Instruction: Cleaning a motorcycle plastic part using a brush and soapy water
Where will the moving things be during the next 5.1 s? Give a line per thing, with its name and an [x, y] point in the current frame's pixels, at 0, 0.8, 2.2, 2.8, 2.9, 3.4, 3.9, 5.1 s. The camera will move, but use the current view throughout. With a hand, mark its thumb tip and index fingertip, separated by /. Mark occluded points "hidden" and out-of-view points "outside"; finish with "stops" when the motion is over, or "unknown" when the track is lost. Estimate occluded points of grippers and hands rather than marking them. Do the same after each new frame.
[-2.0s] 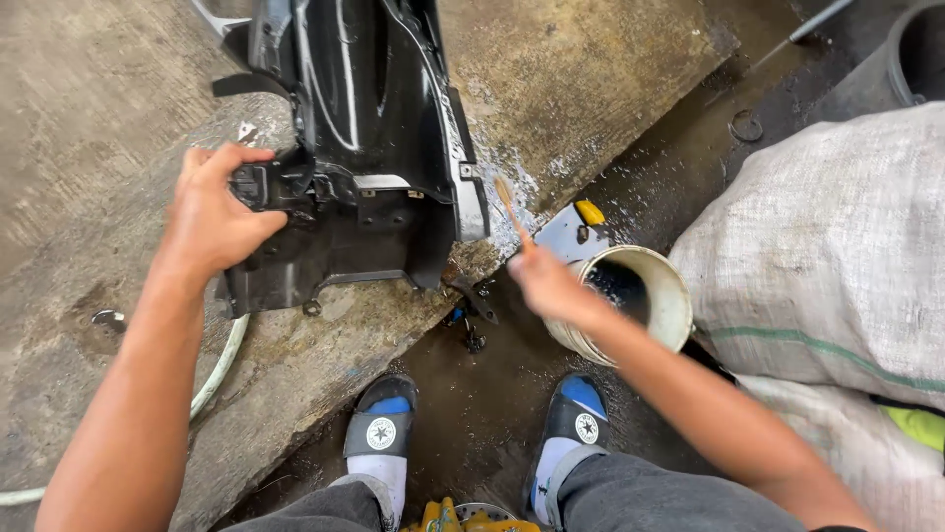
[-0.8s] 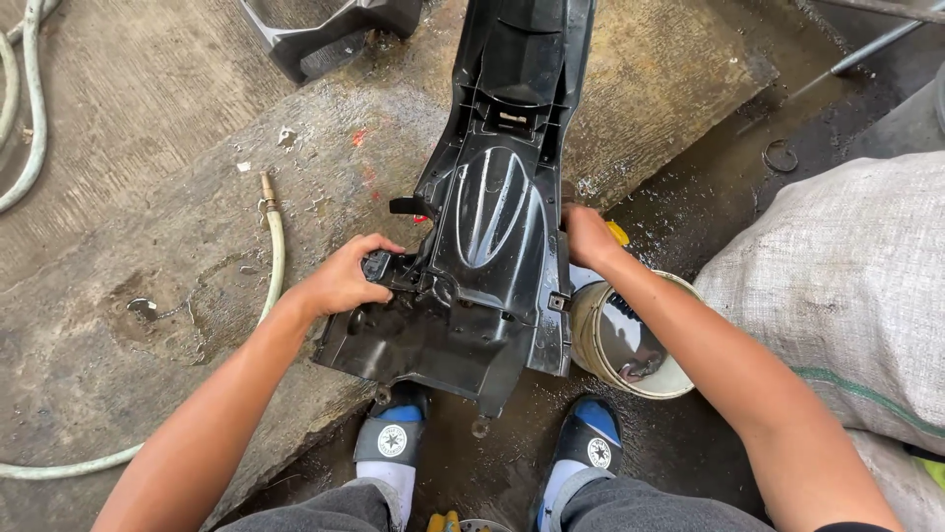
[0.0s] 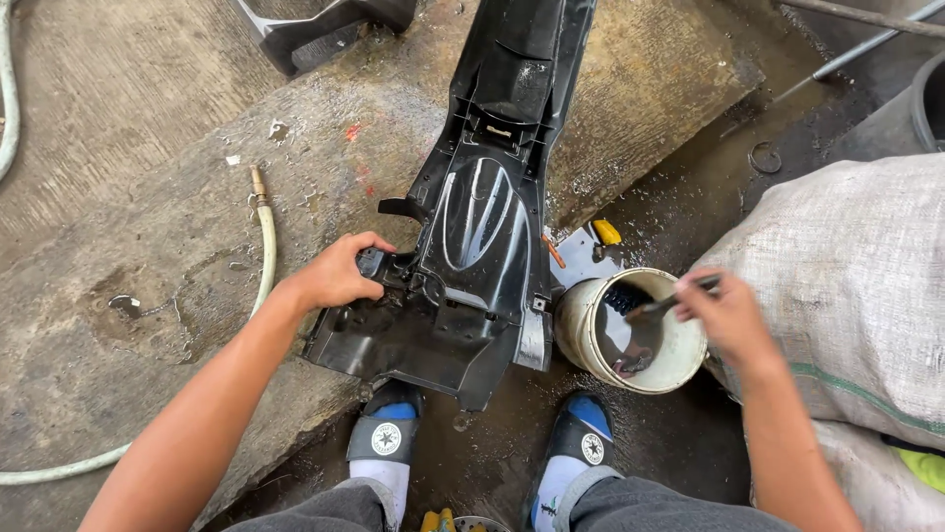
black plastic motorcycle fender: [478, 214] [484, 221] [475, 194] [472, 250] [462, 240] [473, 226] [472, 221] [475, 216]
black-handled paintbrush: [669, 301] [561, 183] [437, 228] [438, 209] [437, 211] [451, 185] [467, 155] [478, 107]
right hand: [675, 286]/[677, 283] [580, 188]/[573, 178] [455, 233]/[445, 230] [458, 216]/[451, 216] [461, 218]/[453, 218] [472, 190]/[464, 186] [479, 162]/[469, 158] [494, 116]/[487, 117]

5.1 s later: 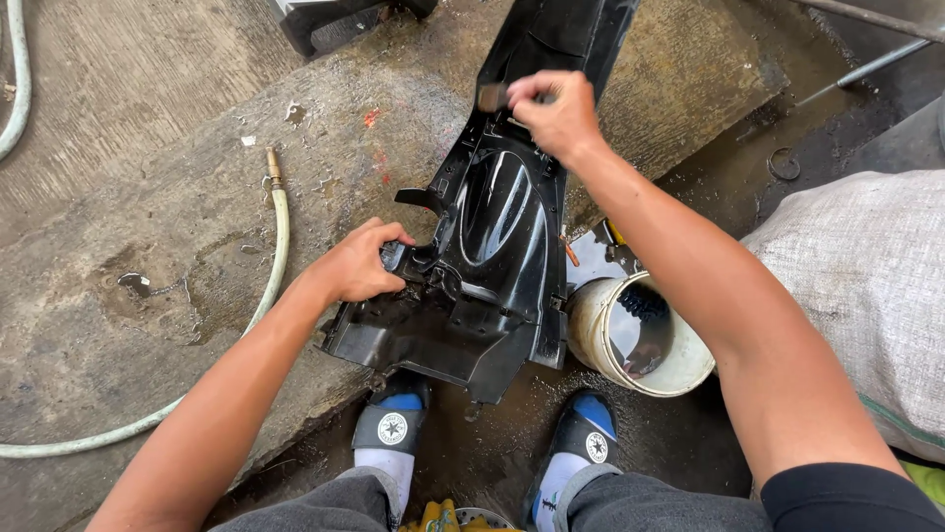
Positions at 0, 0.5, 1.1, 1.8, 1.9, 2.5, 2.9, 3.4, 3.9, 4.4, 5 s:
black plastic motorcycle fender: [496, 207] [496, 206] [499, 207] [499, 214] [496, 213] [497, 216] [495, 216] [495, 213] [514, 193] stops
orange toothbrush: [571, 253] [571, 253] [575, 255] [578, 214] [565, 219] [548, 226] [548, 214] [509, 196] [469, 156] [455, 180] [466, 166]
black-handled paintbrush: [509, 96] [645, 166] [596, 184] stops
right hand: [522, 106]/[514, 106] [663, 131]/[662, 135] [556, 243]/[571, 233] [617, 236]/[608, 220] [598, 254]/[591, 235] [540, 279]/[550, 249] [548, 255]/[557, 231] [535, 238]/[524, 220] [461, 198]/[470, 181] [458, 227]/[466, 200] [464, 219]/[473, 194]

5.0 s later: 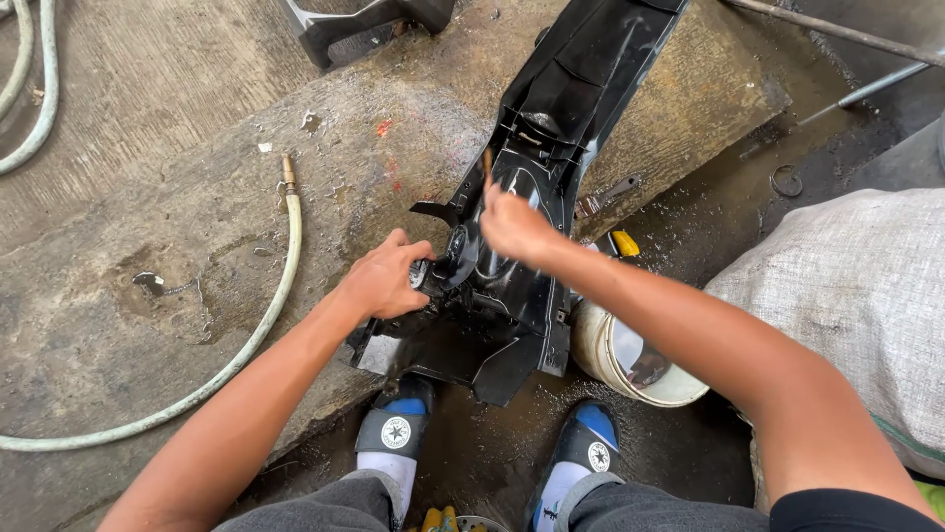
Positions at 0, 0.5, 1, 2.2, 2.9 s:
black plastic motorcycle fender: [524, 199] [508, 216] [495, 210] [508, 222] [513, 219]
orange toothbrush: [489, 171] [495, 185] [461, 225] [508, 205] [488, 238]
right hand: [480, 223]/[488, 199] [508, 234]/[503, 205] [521, 232]/[492, 218] [558, 218]/[531, 201] [507, 296]/[501, 249]

